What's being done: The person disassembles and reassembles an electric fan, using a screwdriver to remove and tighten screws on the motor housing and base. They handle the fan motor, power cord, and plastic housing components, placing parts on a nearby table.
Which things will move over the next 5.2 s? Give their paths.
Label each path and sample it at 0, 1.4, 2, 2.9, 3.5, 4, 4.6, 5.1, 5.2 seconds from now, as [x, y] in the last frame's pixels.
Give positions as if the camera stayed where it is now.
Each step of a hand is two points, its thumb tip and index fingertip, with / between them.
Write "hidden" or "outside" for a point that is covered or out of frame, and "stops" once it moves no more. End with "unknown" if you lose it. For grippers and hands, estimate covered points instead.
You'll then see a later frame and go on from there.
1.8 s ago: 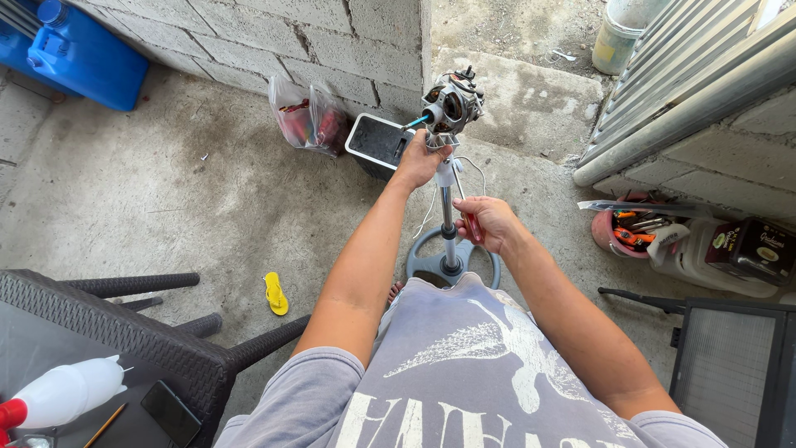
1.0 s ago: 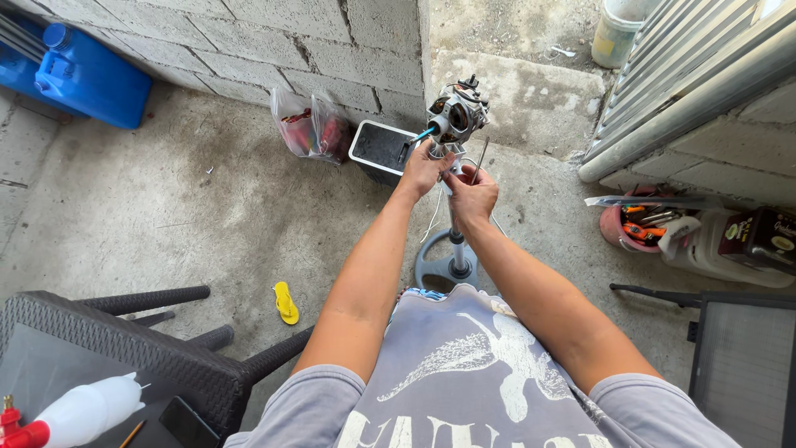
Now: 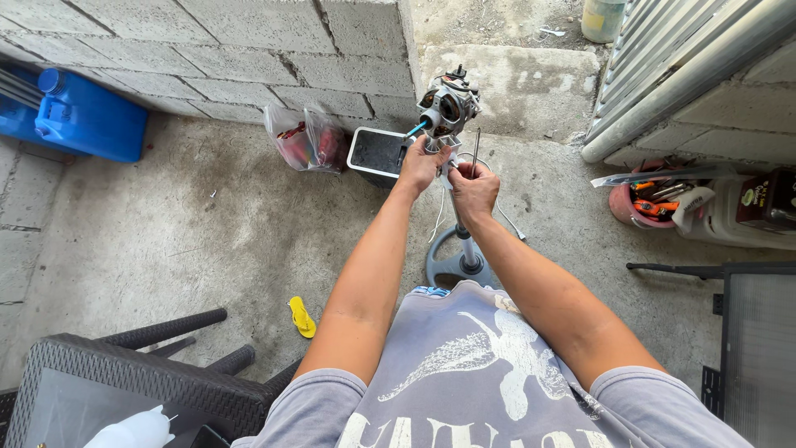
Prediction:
red-handled screwdriver: [474, 167] [515, 215] [514, 255] [574, 293] [575, 293] [575, 293] [574, 290] [591, 304] [604, 312]
fan motor with blue shaft: [448, 107] [467, 146] [469, 200] [526, 210] [535, 213] [536, 215] [546, 210] stops
small metal bolt: [451, 167] [488, 210] [489, 255] [550, 283] [547, 282] [545, 284] [547, 282] [565, 292] [580, 298]
left hand: [452, 146]/[446, 142] [467, 189]/[457, 181] [469, 235]/[460, 224] [515, 251]/[501, 226] [512, 253]/[503, 231] [509, 258]/[502, 235] [505, 261]/[491, 245] [552, 272]/[553, 280] [567, 276]/[568, 278]
right hand: [450, 169]/[454, 170] [489, 213]/[495, 214] [487, 252]/[491, 251] [545, 281]/[549, 280] [546, 277]/[551, 278] [546, 279]/[552, 278] [545, 277]/[553, 276] [561, 292]/[563, 291] [573, 296]/[573, 295]

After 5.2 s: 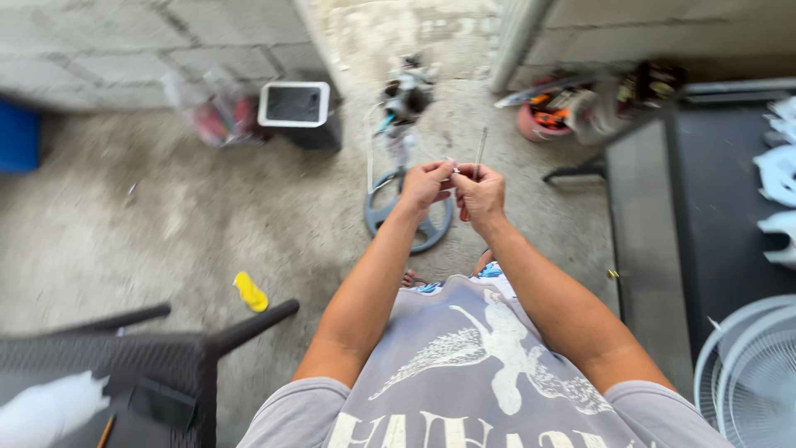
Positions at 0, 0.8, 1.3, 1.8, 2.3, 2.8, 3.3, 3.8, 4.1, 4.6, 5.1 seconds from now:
red-handled screwdriver: [475, 174] [719, 210] [762, 232] [784, 223] [772, 194] stops
small metal bolt: [455, 169] [654, 152] [719, 151] [717, 134] [728, 127] [727, 123] [717, 92] stops
left hand: [451, 161]/[455, 166] [669, 157]/[661, 158] [736, 153]/[722, 155] [726, 133]/[720, 130] [734, 128]/[725, 125] [728, 129]/[732, 113] [735, 119]/[739, 96] [684, 92]/[681, 66] [586, 110]/[573, 89] [410, 164]/[396, 154] [372, 128]/[374, 117]
right hand: [452, 172]/[454, 171] [721, 206]/[726, 206] [776, 215]/[775, 229] [777, 209]/[788, 213] [766, 171]/[771, 171] [763, 173]/[768, 173] [763, 163]/[767, 162] [713, 113]/[719, 111] [616, 118]/[622, 117] [450, 152]/[461, 137] [406, 137]/[442, 93]

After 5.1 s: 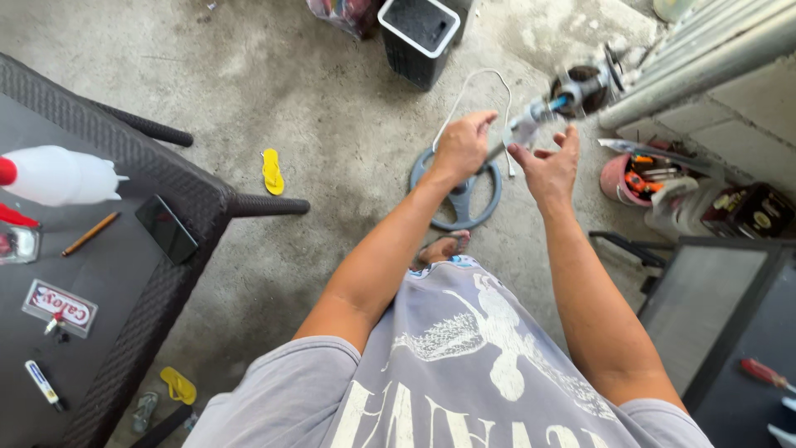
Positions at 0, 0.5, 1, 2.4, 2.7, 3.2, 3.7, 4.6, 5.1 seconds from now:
fan motor with blue shaft: [585, 87] [586, 69] [594, 106] [608, 112] [616, 109] [645, 96] [702, 51] outside outside
fan stand with round gray base: [485, 162] [474, 150] [478, 154] [474, 130] [471, 123] [471, 116] [465, 101] [468, 74] [504, 23]
white power cord: [470, 77] [470, 77] [470, 77] [470, 77] [470, 77] [470, 77] [545, 92] [616, 10] [600, 35]
left hand: [486, 122]/[495, 112] [510, 106]/[526, 84] [521, 133]/[552, 120] [531, 142]/[542, 131] [533, 141]/[544, 128] [524, 147]/[544, 126] [524, 148]/[545, 114] [531, 121]/[537, 119] [547, 89]/[554, 98]
right hand: [510, 149]/[570, 127] [512, 107]/[534, 101] [523, 137]/[560, 115] [532, 142]/[569, 120] [536, 137]/[576, 114] [550, 133]/[593, 99] [578, 98]/[628, 63] outside outside

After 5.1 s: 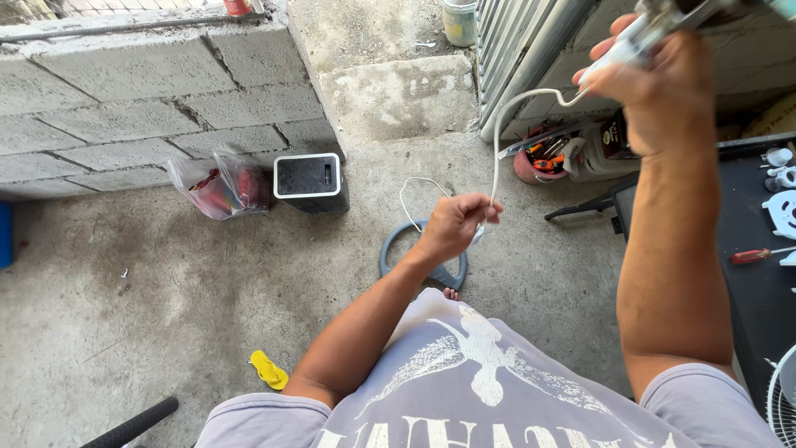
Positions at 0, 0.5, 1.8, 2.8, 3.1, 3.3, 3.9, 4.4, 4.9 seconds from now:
fan motor with blue shaft: [696, 10] [585, 117] [580, 115] [601, 104] [588, 102] [589, 98] [602, 99] [606, 101] [592, 104]
white power cord: [496, 156] [499, 127] [479, 204] [535, 90] [506, 136] [490, 160] [478, 190] [462, 168] [477, 112]
left hand: [488, 211]/[497, 213] [511, 115]/[522, 117] [475, 207]/[481, 201] outside unknown
right hand: [596, 75]/[609, 30] [510, 178]/[530, 136] [505, 163]/[529, 120] [510, 143]/[549, 94] [502, 145]/[537, 93] [507, 146]/[537, 96] [511, 142]/[548, 98] [513, 141]/[548, 101] [501, 145]/[536, 98]

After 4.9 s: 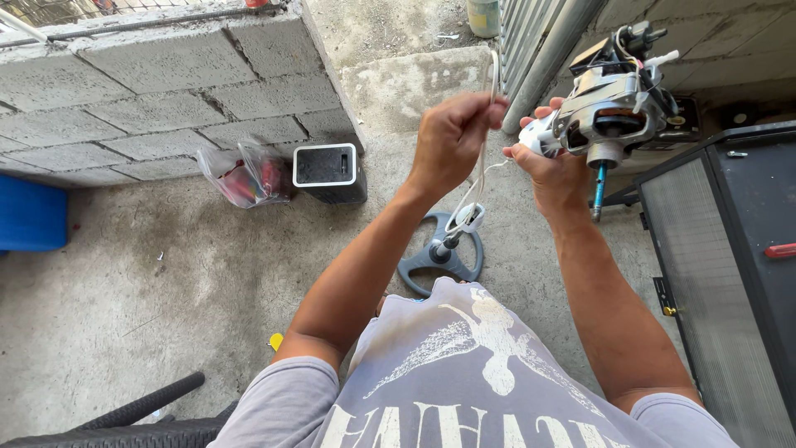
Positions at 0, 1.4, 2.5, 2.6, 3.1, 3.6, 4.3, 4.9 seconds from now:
fan motor with blue shaft: [612, 109] [708, 117] outside outside outside [772, 179] [753, 187] [769, 183]
white power cord: [490, 118] hidden [638, 178] [645, 174] [727, 225] [642, 256] stops
right hand: [514, 152]/[552, 103] [587, 156]/[643, 113] [780, 223]/outside outside outside [783, 208]/outside [779, 215]/outside [782, 209]/outside

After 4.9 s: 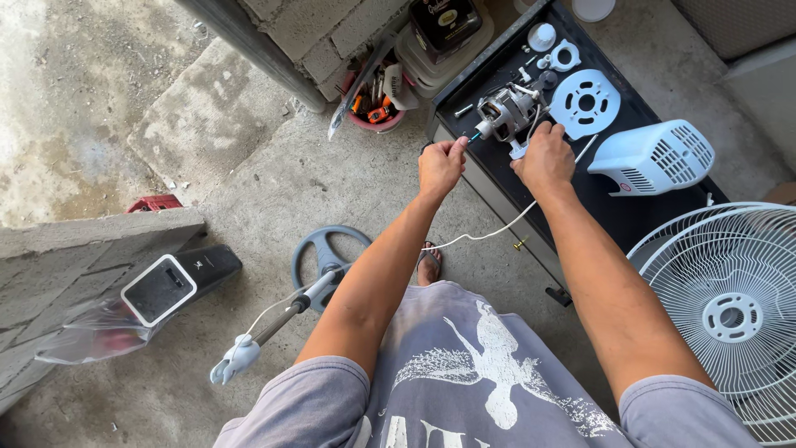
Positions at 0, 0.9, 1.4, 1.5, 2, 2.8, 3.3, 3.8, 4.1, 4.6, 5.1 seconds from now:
red-handled screwdriver: [577, 159] [577, 159] [577, 159] [577, 159] [577, 159] [577, 159] [577, 159] [577, 159] [577, 159] [581, 142] hidden
fan motor with blue shaft: [511, 112] [527, 79] [527, 79] [527, 79] [527, 79] [527, 79] [527, 79] [527, 79] [527, 79] [527, 79] hidden
fan stand with round gray base: [300, 304] [300, 304] [300, 304] [300, 304] [279, 294] [286, 308] [307, 288] [310, 282] [317, 273] [326, 268] [342, 252]
left hand: [467, 139]/[464, 152] [363, 168]/[364, 165] [195, 302]/[205, 291] [166, 326]/[180, 314] [169, 344]/[202, 312] [123, 376]/[144, 351] [165, 365]/[167, 351] [173, 362]/[171, 353] [167, 352]/[168, 341] [177, 349]/[178, 339] [204, 331]/[204, 321]
right hand: [513, 165]/[545, 135] [416, 146]/[428, 121] [289, 296]/[291, 278] [280, 320]/[282, 298] [229, 363]/[216, 326] [169, 376]/[156, 355] [208, 360]/[183, 340] [221, 335]/[211, 316] [404, 200]/[407, 196] [558, 164]/[556, 156] [456, 201]/[448, 189]

